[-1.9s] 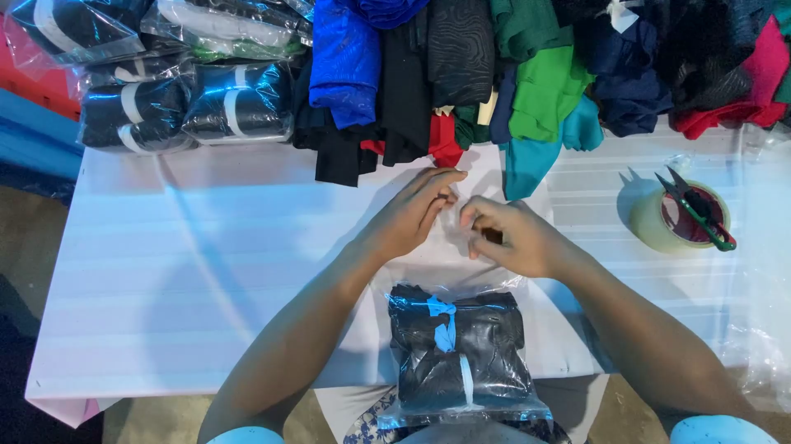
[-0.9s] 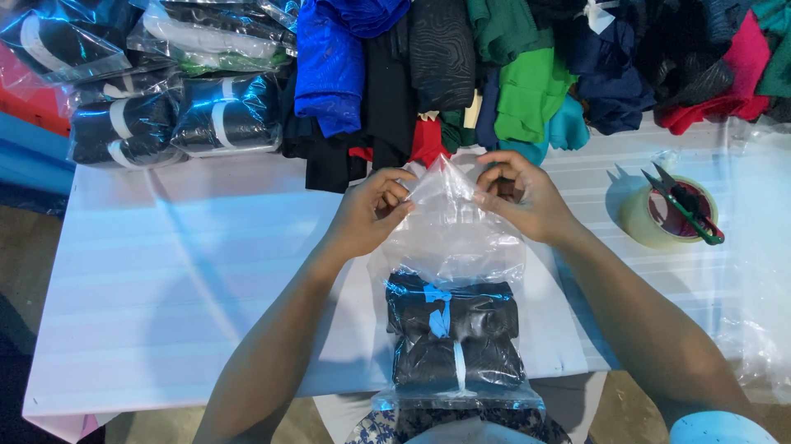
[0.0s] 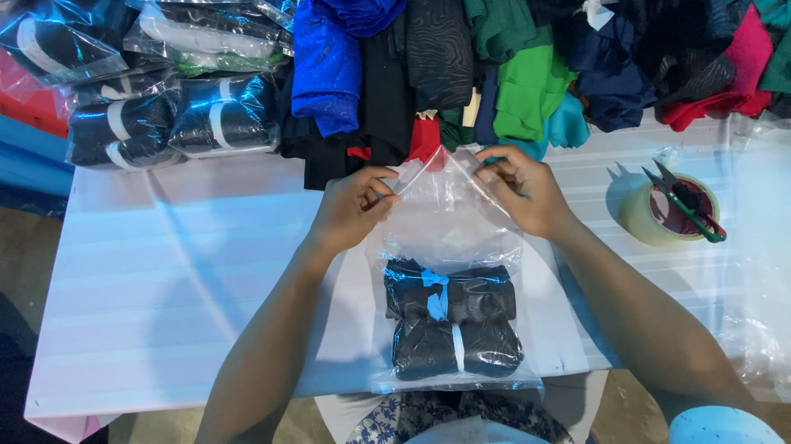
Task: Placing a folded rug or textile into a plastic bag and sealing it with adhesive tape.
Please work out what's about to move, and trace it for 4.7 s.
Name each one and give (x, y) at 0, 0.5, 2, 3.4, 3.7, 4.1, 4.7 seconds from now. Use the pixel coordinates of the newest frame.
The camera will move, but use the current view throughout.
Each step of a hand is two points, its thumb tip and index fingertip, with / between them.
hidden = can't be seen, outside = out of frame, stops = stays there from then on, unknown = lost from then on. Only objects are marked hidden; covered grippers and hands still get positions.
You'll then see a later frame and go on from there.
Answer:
roll of clear adhesive tape: (670, 211) (670, 211) (443, 214) (445, 225) stops
black and green thread snips: (686, 205) (686, 205) (518, 175) (507, 165) (497, 169) (498, 170) (542, 92)
left hand: (391, 197)/(397, 178) (411, 209)/(424, 196) (451, 255)/(430, 162) (453, 231)/(425, 145) (458, 234)/(417, 131) (458, 238)/(420, 132) (461, 251)/(441, 154)
right hand: (485, 173)/(475, 158) (572, 174)/(582, 160) (453, 187)/(495, 189) (440, 178)/(492, 178) (437, 176)/(489, 175) (438, 181)/(489, 176) (550, 74)/(542, 109)

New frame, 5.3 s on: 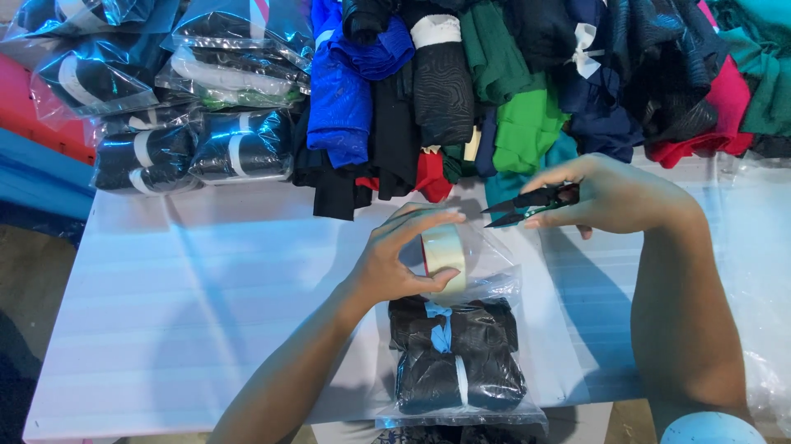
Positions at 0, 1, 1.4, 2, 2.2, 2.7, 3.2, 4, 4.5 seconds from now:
black and green thread snips: (531, 203) (491, 227) (488, 231) (487, 230) (492, 230) (476, 235) (474, 235) (473, 233) (477, 229)
right hand: (535, 229)/(517, 202) (495, 236)/(483, 245) (489, 235)/(471, 245) (491, 233)/(464, 241) (496, 237)/(472, 240) (486, 244)/(479, 253) (482, 246)/(478, 255) (477, 245)/(470, 251) (472, 239)/(481, 250)

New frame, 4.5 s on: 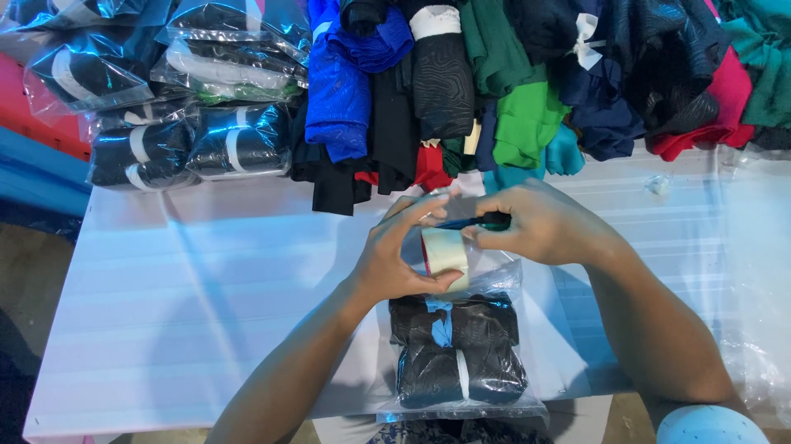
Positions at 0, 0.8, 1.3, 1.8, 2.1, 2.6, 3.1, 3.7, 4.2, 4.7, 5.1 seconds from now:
roll of clear adhesive tape: (445, 258) (440, 257) (459, 239) (461, 241) (467, 240) (484, 220) (558, 224) (613, 218) stops
black and green thread snips: (477, 222) (473, 195) (471, 174) (472, 176) (480, 171) (511, 154) (567, 159) (623, 180) (625, 196) (627, 213) (627, 213)
left hand: (464, 273)/(449, 198) (456, 254)/(425, 194) (428, 228)/(436, 203) (420, 225)/(423, 195) (423, 229)/(420, 188) (432, 229)/(407, 189) (423, 232)/(428, 197) (413, 225)/(423, 194) (403, 229)/(401, 185) (402, 239)/(409, 208) (401, 236)/(405, 208)
right hand: (472, 233)/(481, 244) (448, 258)/(459, 211) (457, 221)/(465, 197) (459, 222)/(470, 200) (465, 214)/(482, 191) (487, 195)/(508, 177) (552, 200)/(548, 192) (613, 191)/(638, 203) (563, 199)/(566, 179) (480, 225)/(471, 208) (476, 224)/(466, 215)

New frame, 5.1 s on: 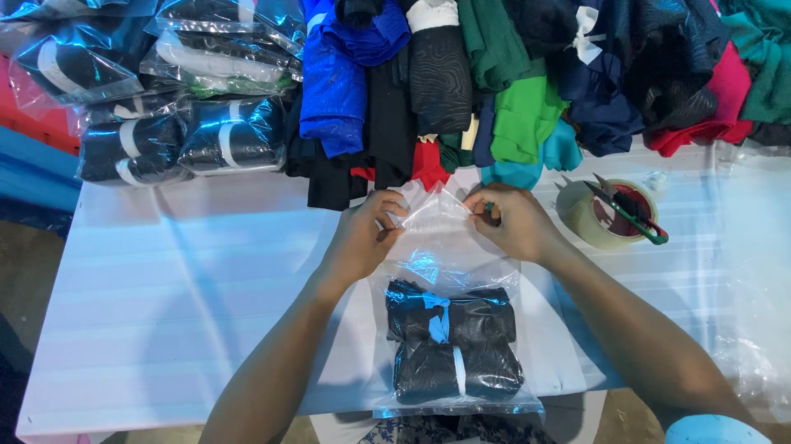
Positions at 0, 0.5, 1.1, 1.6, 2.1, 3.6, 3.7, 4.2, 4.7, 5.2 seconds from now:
left hand: (399, 232)/(404, 204) (401, 224)/(408, 206) (403, 230)/(413, 207) (406, 226)/(418, 201) (405, 225)/(415, 201) (414, 212)/(412, 180) (414, 216)/(413, 183) (420, 231)/(421, 199) stops
right hand: (476, 220)/(465, 210) (476, 215)/(464, 203) (471, 230)/(468, 228) (473, 222)/(464, 222) (465, 220)/(465, 222) (458, 211)/(453, 203) (461, 215)/(455, 213) (459, 221)/(467, 227) (458, 229)/(455, 230) (449, 241)/(451, 228)

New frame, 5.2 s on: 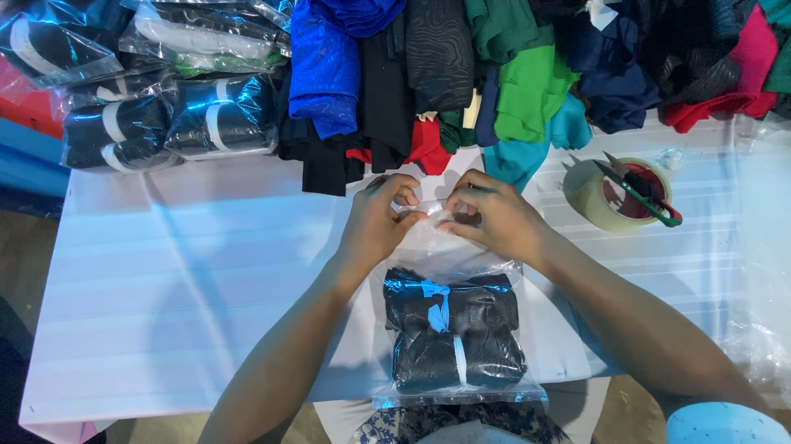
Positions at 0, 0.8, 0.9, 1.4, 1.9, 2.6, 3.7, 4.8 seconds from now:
left hand: (420, 213)/(418, 188) (414, 214)/(430, 171) (413, 214)/(430, 171) (418, 215)/(436, 183) (446, 220)/(454, 167) (446, 226)/(454, 188) (436, 220)/(451, 189) (432, 215)/(450, 189)
right hand: (449, 228)/(451, 214) (446, 227)/(456, 206) (445, 229)/(455, 207) (444, 227)/(457, 206) (446, 233)/(461, 190) (464, 185)/(456, 180) (463, 226)/(458, 220) (443, 235)/(447, 229)

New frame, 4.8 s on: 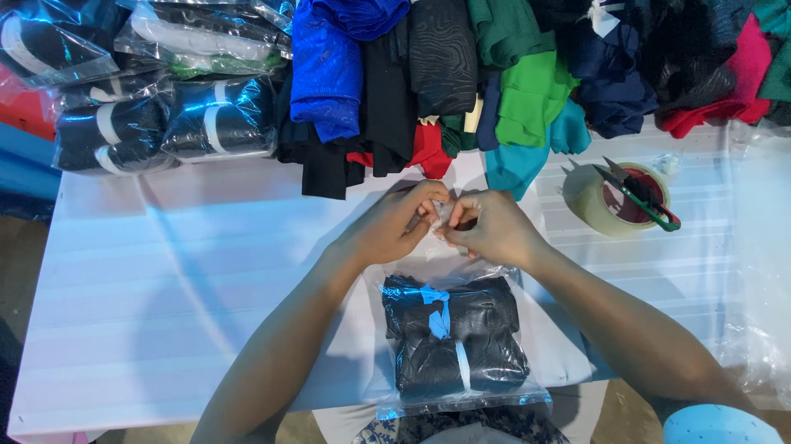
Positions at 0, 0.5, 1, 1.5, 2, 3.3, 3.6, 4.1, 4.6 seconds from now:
clear plastic bag with black fabric rolls: (454, 317) (453, 316) (455, 314) (456, 314) (456, 313) (456, 296) stops
left hand: (434, 218)/(452, 193) (433, 228)/(456, 195) (436, 233)/(457, 198) (435, 221)/(458, 195) (412, 198)/(412, 204) (388, 216)/(403, 188) (389, 213)/(402, 188) (389, 218)/(405, 191) (396, 204)/(406, 201)
right hand: (445, 238)/(448, 233) (451, 238)/(458, 217) (473, 227)/(474, 212) (467, 227)/(466, 210) (477, 192)/(483, 175) (486, 203)/(483, 183) (484, 208)/(483, 186) (482, 207)/(484, 186) (481, 198)/(482, 183)

